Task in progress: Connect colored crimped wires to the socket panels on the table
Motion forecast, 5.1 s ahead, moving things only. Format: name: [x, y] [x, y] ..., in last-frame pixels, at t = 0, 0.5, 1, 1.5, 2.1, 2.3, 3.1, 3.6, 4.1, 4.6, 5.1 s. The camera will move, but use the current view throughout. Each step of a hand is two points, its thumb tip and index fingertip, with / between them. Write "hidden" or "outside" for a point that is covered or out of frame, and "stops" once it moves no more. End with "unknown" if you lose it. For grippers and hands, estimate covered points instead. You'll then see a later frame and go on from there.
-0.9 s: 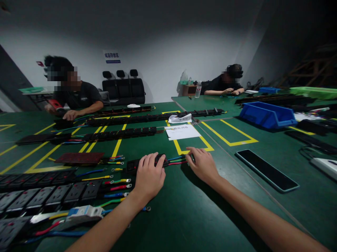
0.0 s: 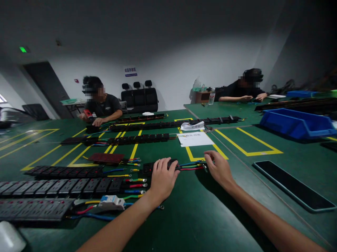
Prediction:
short black socket panel with colored wires: [160, 168] [160, 170] [145, 149] [116, 146] stops
dark red socket panel with colored wires: [106, 159] [106, 159] [106, 159] [106, 159] [106, 159] [106, 159] [140, 156] [149, 164] stops
left hand: [178, 170]/[177, 161] [177, 173]/[179, 161] [155, 154]/[164, 143] [128, 147]/[129, 141] [114, 153]/[114, 149] [115, 158]/[115, 154] [141, 164]/[146, 153] [158, 169]/[162, 155] [168, 172]/[165, 160] stops
right hand: [206, 154]/[204, 155] [213, 153]/[212, 150] [212, 152]/[210, 150] [209, 152]/[207, 152] [208, 153]/[207, 152] [209, 154]/[207, 153] [206, 155]/[205, 153] [200, 159]/[197, 158] [188, 157]/[185, 155] [188, 153]/[192, 161] [186, 155]/[189, 160]

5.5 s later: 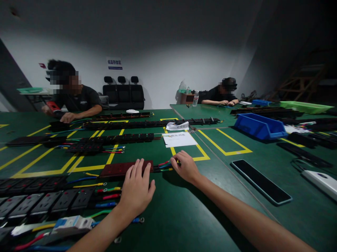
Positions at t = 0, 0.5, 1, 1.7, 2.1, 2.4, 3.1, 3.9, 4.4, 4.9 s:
right hand: [172, 158]/[172, 163] [171, 159]/[175, 167] stops

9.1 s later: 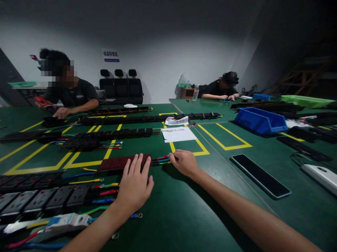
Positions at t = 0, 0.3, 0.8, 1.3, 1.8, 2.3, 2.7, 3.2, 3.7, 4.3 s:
right hand: [170, 153]/[176, 163] [172, 152]/[176, 162] [171, 154]/[175, 163] [169, 155]/[172, 158] [170, 157]/[172, 158] [169, 157]/[170, 156] [169, 156]/[169, 156] [171, 153]/[172, 154] [172, 152]/[175, 156] [171, 154]/[174, 157]

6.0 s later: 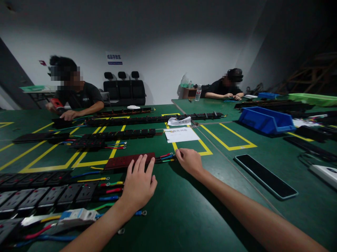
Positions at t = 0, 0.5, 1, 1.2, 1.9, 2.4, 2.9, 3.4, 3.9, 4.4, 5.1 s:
right hand: [177, 150]/[180, 159] [176, 150]/[179, 160] [173, 157]/[171, 153] [173, 160]/[169, 152] [176, 152]/[174, 151] [175, 152]/[177, 159] stops

